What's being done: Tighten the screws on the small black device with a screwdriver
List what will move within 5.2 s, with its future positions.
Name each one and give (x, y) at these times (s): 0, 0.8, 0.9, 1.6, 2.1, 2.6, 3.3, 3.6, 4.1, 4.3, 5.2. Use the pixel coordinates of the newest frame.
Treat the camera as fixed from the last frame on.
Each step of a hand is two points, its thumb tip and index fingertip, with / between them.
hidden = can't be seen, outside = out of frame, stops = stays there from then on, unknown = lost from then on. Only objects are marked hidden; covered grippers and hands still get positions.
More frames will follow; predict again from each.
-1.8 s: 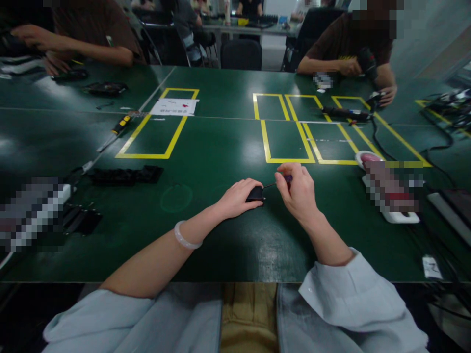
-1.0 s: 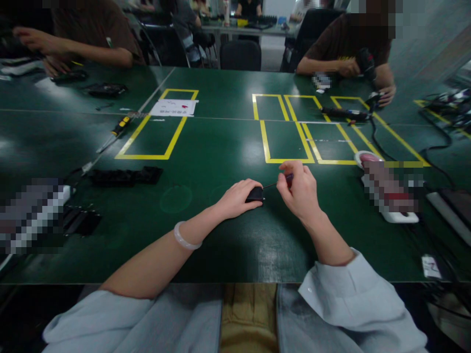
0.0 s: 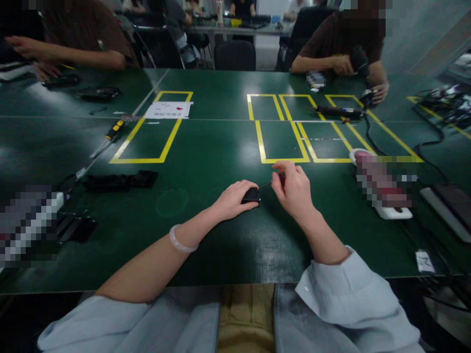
small screwdriver with red handle: (276, 180) (277, 181) (278, 180) (277, 181) (276, 181) (272, 178) (262, 173) stops
right hand: (275, 174)/(272, 169) (271, 175)/(274, 174) (274, 175)/(274, 173) (276, 176)/(273, 172) (270, 176)/(272, 170) (267, 171)/(269, 173) (254, 164)/(258, 165) (255, 164)/(260, 165) (259, 165)/(262, 166) (259, 166)/(262, 167) (264, 169)/(262, 168)

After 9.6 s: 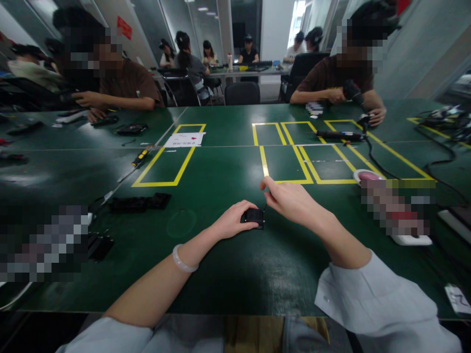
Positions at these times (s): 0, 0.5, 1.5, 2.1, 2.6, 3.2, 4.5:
right hand: (267, 194)/(263, 189) (262, 195)/(270, 197) (267, 193)/(265, 192) (267, 192)/(264, 187) (267, 193)/(264, 191) (264, 193)/(265, 192) (256, 191)/(262, 191)

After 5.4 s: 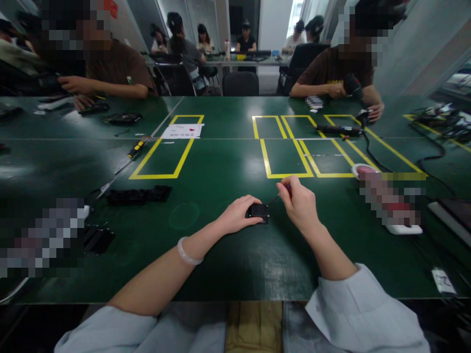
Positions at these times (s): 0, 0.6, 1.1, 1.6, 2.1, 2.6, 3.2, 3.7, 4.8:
right hand: (278, 185)/(280, 188) (283, 185)/(279, 178) (280, 188)/(277, 182) (277, 189)/(276, 183) (276, 191)/(277, 183) (279, 191)/(278, 180) (278, 192)/(277, 184) stops

